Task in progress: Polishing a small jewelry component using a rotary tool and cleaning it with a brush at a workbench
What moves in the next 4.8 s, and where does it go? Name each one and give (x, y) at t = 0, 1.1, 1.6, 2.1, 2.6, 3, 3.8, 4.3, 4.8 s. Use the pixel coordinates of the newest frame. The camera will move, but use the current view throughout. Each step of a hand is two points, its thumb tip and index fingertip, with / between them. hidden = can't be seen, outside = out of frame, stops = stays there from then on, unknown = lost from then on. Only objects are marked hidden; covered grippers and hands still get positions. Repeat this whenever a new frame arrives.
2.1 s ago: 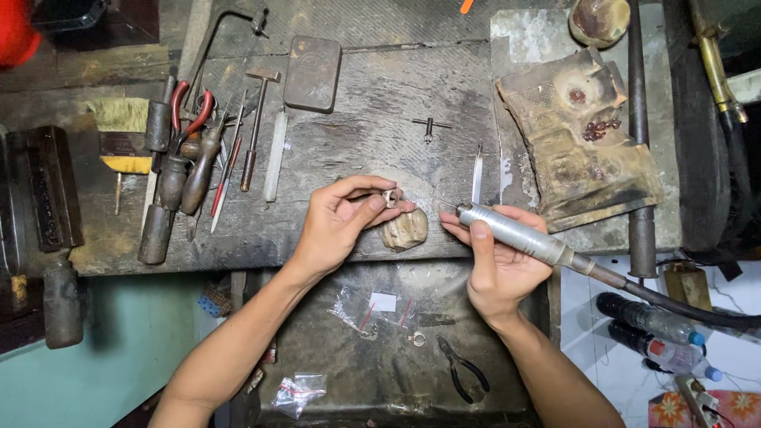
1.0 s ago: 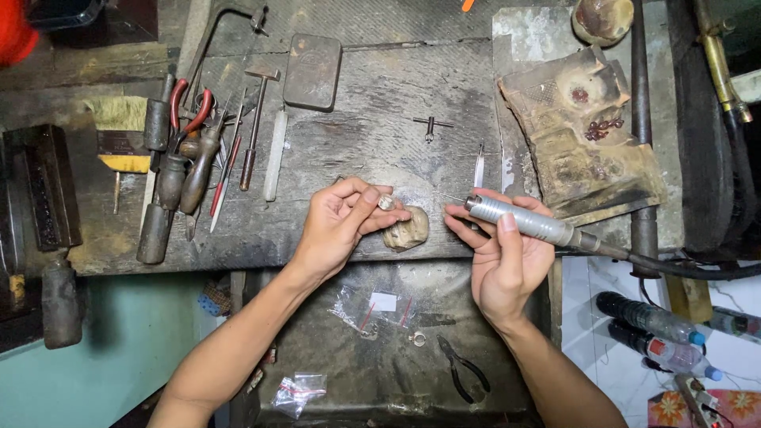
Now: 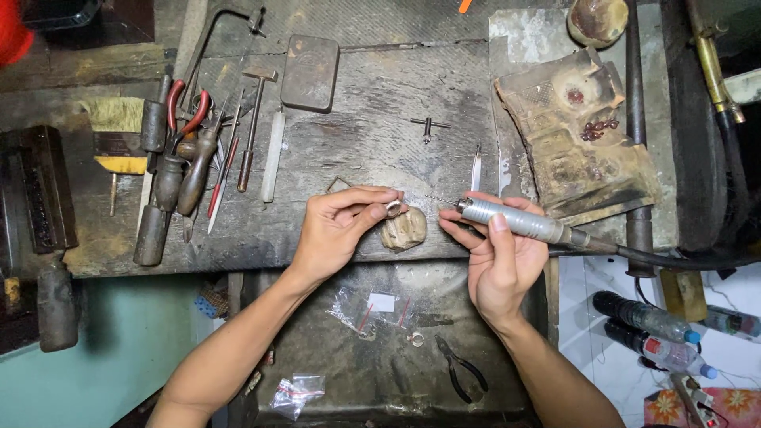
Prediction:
small silver ring: (392, 204) (391, 205) (393, 225) (388, 297) (374, 287) hidden hidden (368, 290) (369, 289)
silver rotary handpiece with flexible shaft: (514, 220) (511, 216) (525, 174) (451, 180) stops
wide brush with yellow stub handle: (118, 138) (118, 138) (118, 138) (118, 138) (118, 138) (118, 138) (144, 108) (404, 261) (405, 311)
left hand: (387, 207)/(392, 195) (394, 221)/(386, 190) (398, 244)/(386, 211) (398, 319)/(387, 280) (375, 296)/(376, 281) (391, 313)/(387, 285) (370, 305)/(368, 294) (372, 298)/(377, 273) (370, 297)/(381, 271)
right hand: (498, 219)/(509, 202) (492, 215)/(503, 198) (554, 176)/(530, 177) (466, 297)/(475, 256) (441, 302)/(447, 268) (324, 248)/(316, 223) (86, 144)/(106, 135) (398, 277)/(408, 253) (432, 324)/(423, 313)

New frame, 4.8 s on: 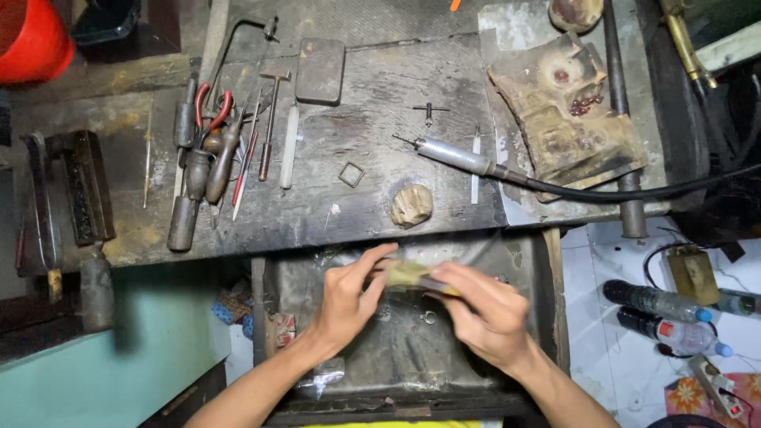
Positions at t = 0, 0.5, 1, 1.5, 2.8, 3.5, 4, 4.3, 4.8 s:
small silver ring: (384, 263) (385, 261) hidden hidden hidden hidden hidden (356, 250) (364, 244)
silver rotary handpiece with flexible shaft: (452, 156) (452, 156) (452, 156) (481, 125) (466, 77) stops
wide brush with yellow stub handle: (419, 278) (435, 269) (499, 262) (521, 256) (516, 169) (425, 152) (459, 187) (452, 224) (427, 260)
flat silver tweezers: (476, 170) (476, 170) (476, 170) (476, 170) (366, 100) (360, 94) stops
left hand: (385, 272)/(394, 245) (390, 268)/(391, 251) (433, 180)/(431, 166) (465, 114)/(455, 113) (346, 72)/(353, 76) (365, 219)/(383, 199) (356, 256)/(374, 259) (359, 254)/(370, 247) (364, 248)/(367, 230)
right hand: (445, 289)/(436, 278) (445, 280)/(457, 263) (498, 270)/(515, 251) (522, 267)/(542, 249) (515, 173)/(537, 152) (457, 160)/(419, 155) (512, 195)/(451, 193) (488, 233)/(441, 228) (466, 282)/(429, 260)

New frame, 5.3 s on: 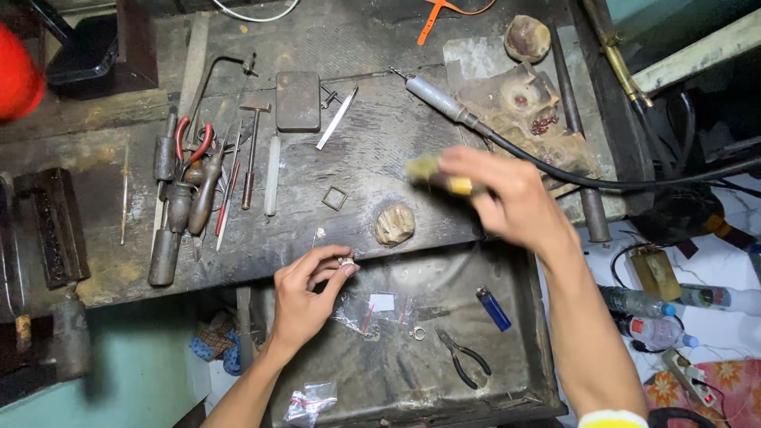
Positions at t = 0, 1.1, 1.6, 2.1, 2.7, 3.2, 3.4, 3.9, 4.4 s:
small silver ring: (347, 260) hidden hidden hidden (283, 248) (267, 248) (270, 246) (268, 254) (266, 262)
wide brush with yellow stub handle: (441, 178) (440, 248) (455, 215) (436, 207) (418, 170) (366, 216) (359, 209) (341, 190) (351, 246)
small square metal frame: (334, 199) (334, 199) (330, 193) (304, 192) stops
left hand: (347, 267)/(347, 253) (332, 213)/(321, 202) (337, 202)/(323, 198) (315, 217)/(301, 210) (283, 259)/(307, 245) (267, 257)/(293, 240) (272, 255)/(301, 238) (262, 252)/(281, 234) (278, 259)/(269, 257)
right hand: (483, 189)/(440, 169) (464, 260)/(431, 238) (481, 226)/(455, 204) (464, 212)/(420, 204) (462, 175)/(414, 159) (400, 214)/(369, 210) (412, 187)/(401, 138) (351, 214)/(327, 185) (372, 269)/(333, 240)

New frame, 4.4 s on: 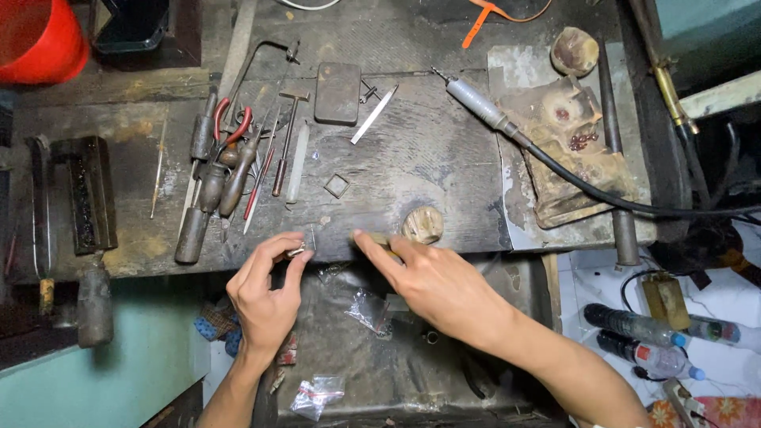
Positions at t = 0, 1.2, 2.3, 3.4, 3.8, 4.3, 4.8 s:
small silver ring: (296, 251) (360, 278) (361, 270) (365, 266) (363, 267) (359, 265) (356, 264)
wide brush with yellow stub handle: (383, 244) (412, 212) (414, 240) (424, 214) (425, 199) (466, 221) (446, 224)
left hand: (308, 249)/(299, 246) (360, 277)/(365, 264) (365, 278)/(365, 260) (363, 272)/(368, 256) (359, 272)/(366, 255) (358, 270)/(363, 255) (354, 269)/(359, 254)
right hand: (402, 270)/(366, 236) (428, 218)/(407, 200) (438, 275)/(408, 240) (454, 244)/(415, 213) (457, 219)/(421, 192) (497, 238)/(457, 215) (480, 250)/(457, 217)

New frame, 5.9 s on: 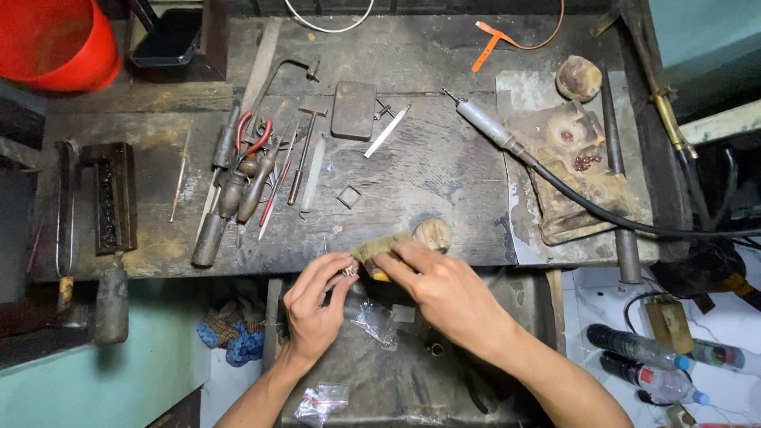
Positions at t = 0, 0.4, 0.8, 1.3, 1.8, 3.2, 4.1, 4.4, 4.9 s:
small silver ring: (350, 270) (368, 278) (386, 286) (386, 269) (377, 241) (376, 241) (373, 235) stops
wide brush with yellow stub handle: (380, 256) (394, 313) (473, 262) (482, 259) (484, 229) stops
left hand: (347, 274)/(351, 262) (375, 297)/(396, 294) (391, 298)/(390, 280) (386, 275)/(387, 260) (374, 246)/(381, 234) (374, 246)/(381, 231) (373, 244)/(376, 225) stops
right hand: (427, 282)/(379, 257) (412, 328)/(409, 307) (492, 294)/(471, 268) (494, 274)/(517, 251) (495, 248)/(522, 216) (491, 255)/(510, 226) outside outside outside

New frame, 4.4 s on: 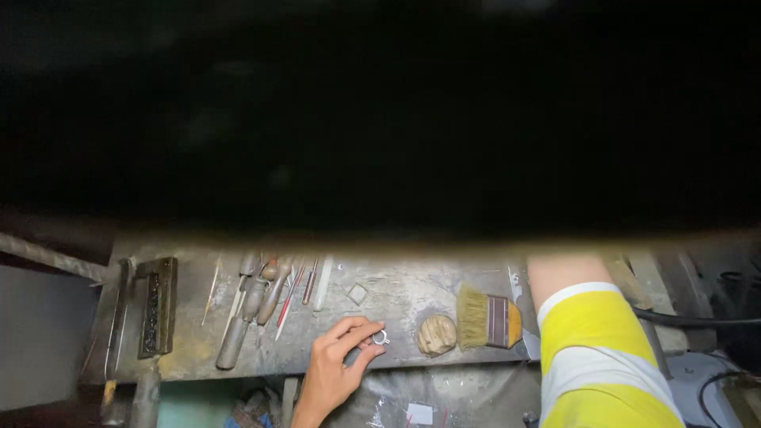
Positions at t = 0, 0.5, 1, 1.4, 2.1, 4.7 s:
small silver ring: (379, 338) (380, 342) (383, 346) (382, 342) (380, 344) (383, 353)
beige power plug adapter: hidden (494, 94) (507, 125) stops
left hand: (381, 346)/(382, 328) (382, 351)/(383, 332) (381, 360)/(383, 337) (380, 360)/(380, 336) (376, 363)/(377, 336) outside
right hand: (456, 61)/(468, 46) (500, 85)/(515, 78) (575, 224)/(579, 199) outside (741, 266)/(743, 286) outside

